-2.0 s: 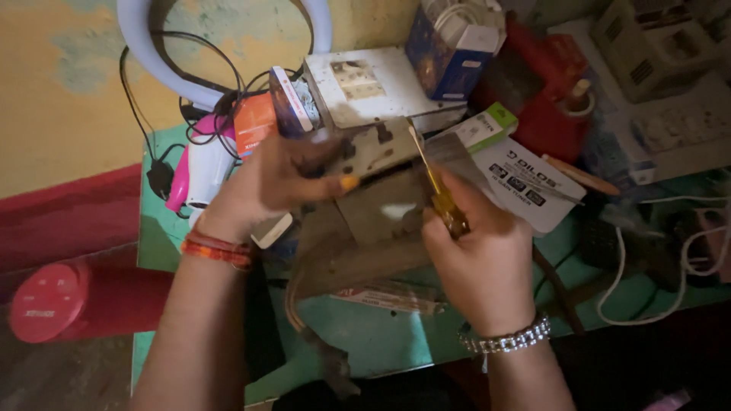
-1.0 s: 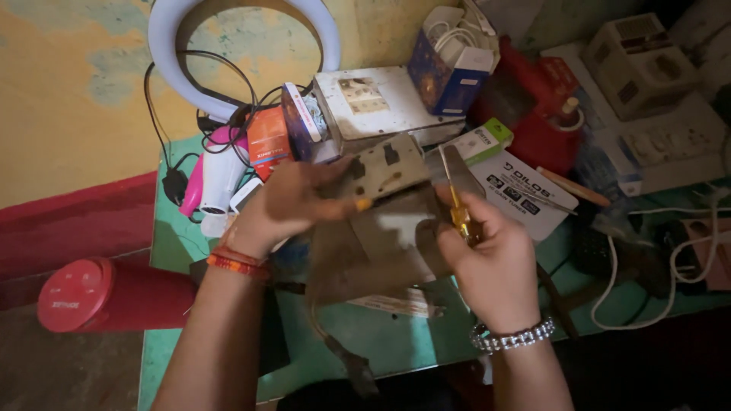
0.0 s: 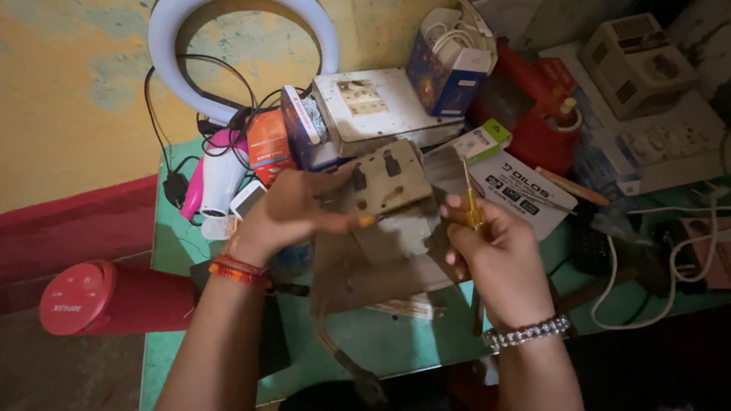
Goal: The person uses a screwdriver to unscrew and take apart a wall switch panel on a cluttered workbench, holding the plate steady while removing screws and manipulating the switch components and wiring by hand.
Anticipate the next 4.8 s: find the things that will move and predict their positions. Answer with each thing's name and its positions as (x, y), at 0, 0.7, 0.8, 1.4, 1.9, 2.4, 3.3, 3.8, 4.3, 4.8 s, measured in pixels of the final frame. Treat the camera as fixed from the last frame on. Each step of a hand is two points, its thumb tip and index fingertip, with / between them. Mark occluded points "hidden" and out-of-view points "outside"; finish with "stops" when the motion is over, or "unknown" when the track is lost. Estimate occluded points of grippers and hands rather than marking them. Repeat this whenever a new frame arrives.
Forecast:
white switch panel box on wooden board: (388, 211) (385, 205) (391, 214) (398, 237) (395, 234) (394, 238) (397, 234) (395, 231) (403, 254) (410, 263)
yellow-handled screwdriver: (472, 205) (484, 200) (479, 205) (493, 223) (474, 224) (476, 230) (476, 235) (481, 233) (499, 243) (441, 201)
left hand: (356, 225)/(346, 167) (354, 218)/(346, 166) (361, 242)/(355, 177) (380, 252)/(353, 209) (421, 284)/(370, 213) (419, 285)/(374, 232) (416, 218)/(377, 178) (416, 217)/(370, 177) (373, 236)/(361, 200) (376, 221)/(382, 216)
right hand: (452, 228)/(445, 205) (462, 214)/(452, 192) (460, 220)/(452, 203) (467, 232)/(464, 226) (447, 232)/(447, 229) (449, 242)/(450, 235) (452, 246)/(452, 242) (463, 243)/(457, 246) (500, 239)/(494, 230) (460, 217)/(465, 201)

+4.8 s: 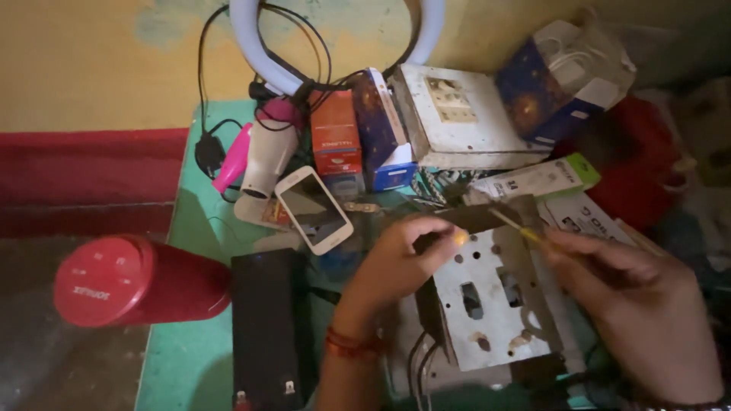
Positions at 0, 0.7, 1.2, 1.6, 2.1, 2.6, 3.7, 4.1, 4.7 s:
yellow-handled screwdriver: (537, 237) (536, 273) (531, 268) hidden hidden hidden (508, 205) (530, 220) (525, 206)
left hand: (457, 245)/(459, 237) (453, 242)/(456, 232) (454, 241)/(455, 231) (453, 245)/(454, 234) (450, 246)/(451, 234) (469, 240)/(478, 231) (464, 234)/(484, 226) (477, 231)/(495, 221) (491, 234)/(497, 215)
right hand: (563, 263)/(564, 243) (545, 296)/(548, 277) (537, 294)/(547, 277) (487, 219)/(508, 228) (514, 235)/(522, 238) (502, 249)/(505, 235) (465, 178)/(495, 171) (499, 205)/(526, 170) (508, 212)/(510, 210)

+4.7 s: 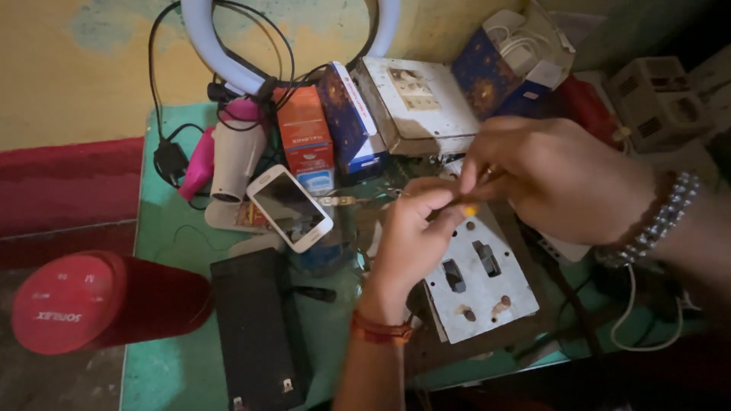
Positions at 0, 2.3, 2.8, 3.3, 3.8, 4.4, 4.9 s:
white switch panel box on wooden board: (468, 274) (457, 276) (449, 279) (454, 277) (454, 277) (450, 282) (447, 281)
yellow-handled screwdriver: (489, 180) (666, 269) (655, 262) hidden hidden (540, 300) (553, 305)
left hand: (460, 211)/(464, 194) (455, 224)/(448, 203) (452, 215)/(438, 214) (337, 284)/(330, 281) (333, 268)/(325, 264) (407, 253)/(392, 238) (396, 250)/(394, 239)
right hand: (475, 187)/(477, 185) (717, 287)/(708, 278) (705, 270)/(701, 263) unknown

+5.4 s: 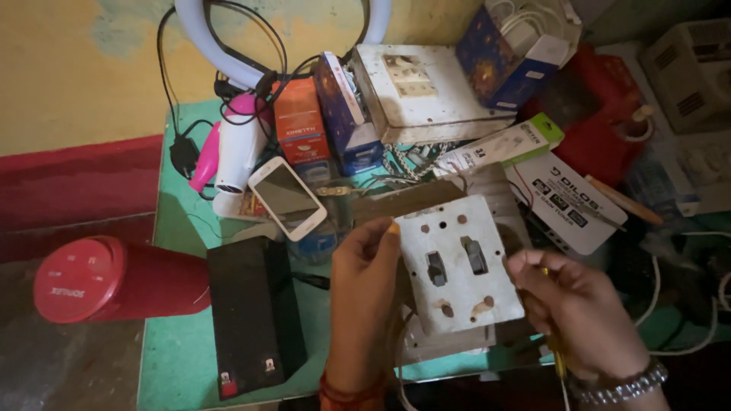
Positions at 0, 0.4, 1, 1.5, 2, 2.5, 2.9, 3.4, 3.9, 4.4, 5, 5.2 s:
white switch panel box on wooden board: (455, 267) (454, 266) (445, 261) (443, 256) (441, 255) (437, 241) (434, 237) (434, 234) (436, 231) (452, 236) (464, 260) (464, 260)
yellow-handled screwdriver: (556, 348) (551, 346) (545, 345) (575, 345) (592, 356) (589, 359) (586, 362) (582, 367) (586, 363) (589, 321) (593, 275) (568, 283)
left hand: (392, 229)/(397, 223) (404, 249)/(393, 224) (479, 346)/(425, 199) (451, 328)/(437, 204) (450, 325)/(436, 199) (444, 278)/(424, 175) (438, 267)/(424, 170) (422, 258)/(418, 168) (431, 258)/(418, 169) (459, 287)/(431, 176) (442, 262)/(391, 181) (378, 229)/(374, 206)
right hand: (519, 263)/(505, 272) (517, 261)/(508, 264) (509, 249)/(508, 257) (548, 247)/(526, 238) (531, 273)/(534, 282) (530, 263)/(519, 273) (548, 253)/(531, 274) (568, 243)/(540, 271) (567, 241)/(550, 265) (559, 263)/(556, 293) (549, 257)/(548, 262) (444, 316)/(515, 234)

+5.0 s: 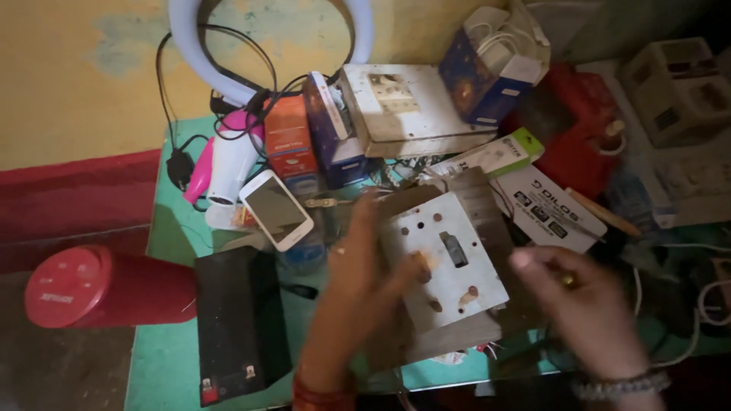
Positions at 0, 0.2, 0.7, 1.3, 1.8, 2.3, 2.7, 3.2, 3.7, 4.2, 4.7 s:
yellow-handled screwdriver: (568, 281) (542, 289) (472, 312) hidden hidden hidden hidden hidden hidden hidden hidden
left hand: (414, 266)/(367, 191) (358, 237)/(356, 215) (380, 237)/(382, 221) (414, 343)/(379, 222) (422, 345)/(386, 225) (424, 346)/(386, 223) (427, 341)/(384, 222) (430, 346)/(381, 220) (428, 346)/(386, 224) (429, 342)/(385, 226) (431, 341)/(389, 223)
right hand: (524, 264)/(527, 270) (421, 319)/(488, 241) (419, 334)/(491, 242) (431, 340)/(497, 235) (422, 334)/(489, 244) (421, 334)/(486, 252) (416, 333)/(478, 258) (422, 317)/(501, 236) (413, 300)/(473, 234) (408, 303)/(467, 243) (410, 294)/(469, 234)

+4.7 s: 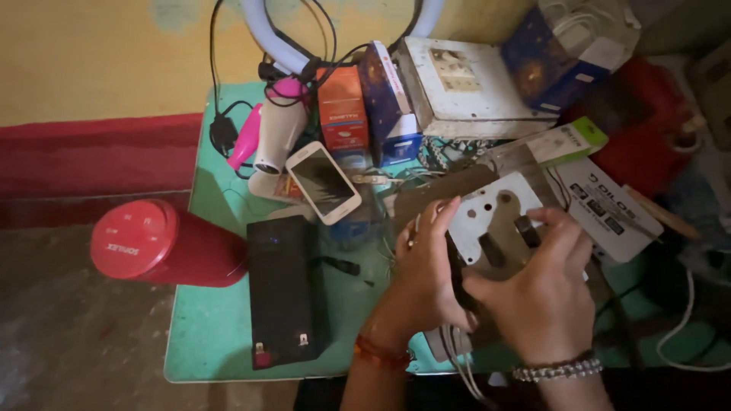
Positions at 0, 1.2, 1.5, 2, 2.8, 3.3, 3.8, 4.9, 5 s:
white switch panel box on wooden board: (499, 245) (521, 242) (509, 241) (505, 239) (507, 225) (514, 219) (517, 231) (503, 241) (502, 241)
yellow-handled screwdriver: hidden (645, 290) (631, 278) (631, 284) (615, 275) hidden hidden hidden hidden
left hand: (483, 325)/(453, 201) (543, 308)/(525, 159) (542, 310)/(525, 164) (542, 304)/(513, 150) (519, 251)/(507, 118) (513, 226)/(509, 123) (523, 258)/(516, 139) (492, 319)/(449, 191) (491, 318)/(449, 191)
right hand: (469, 276)/(544, 220) (599, 268)/(585, 264) (574, 269)/(567, 257) (588, 274)/(573, 265) (561, 263)/(564, 235) (468, 291)/(616, 205) (460, 282)/(605, 226) (490, 312)/(590, 241) (470, 317)/(581, 234)

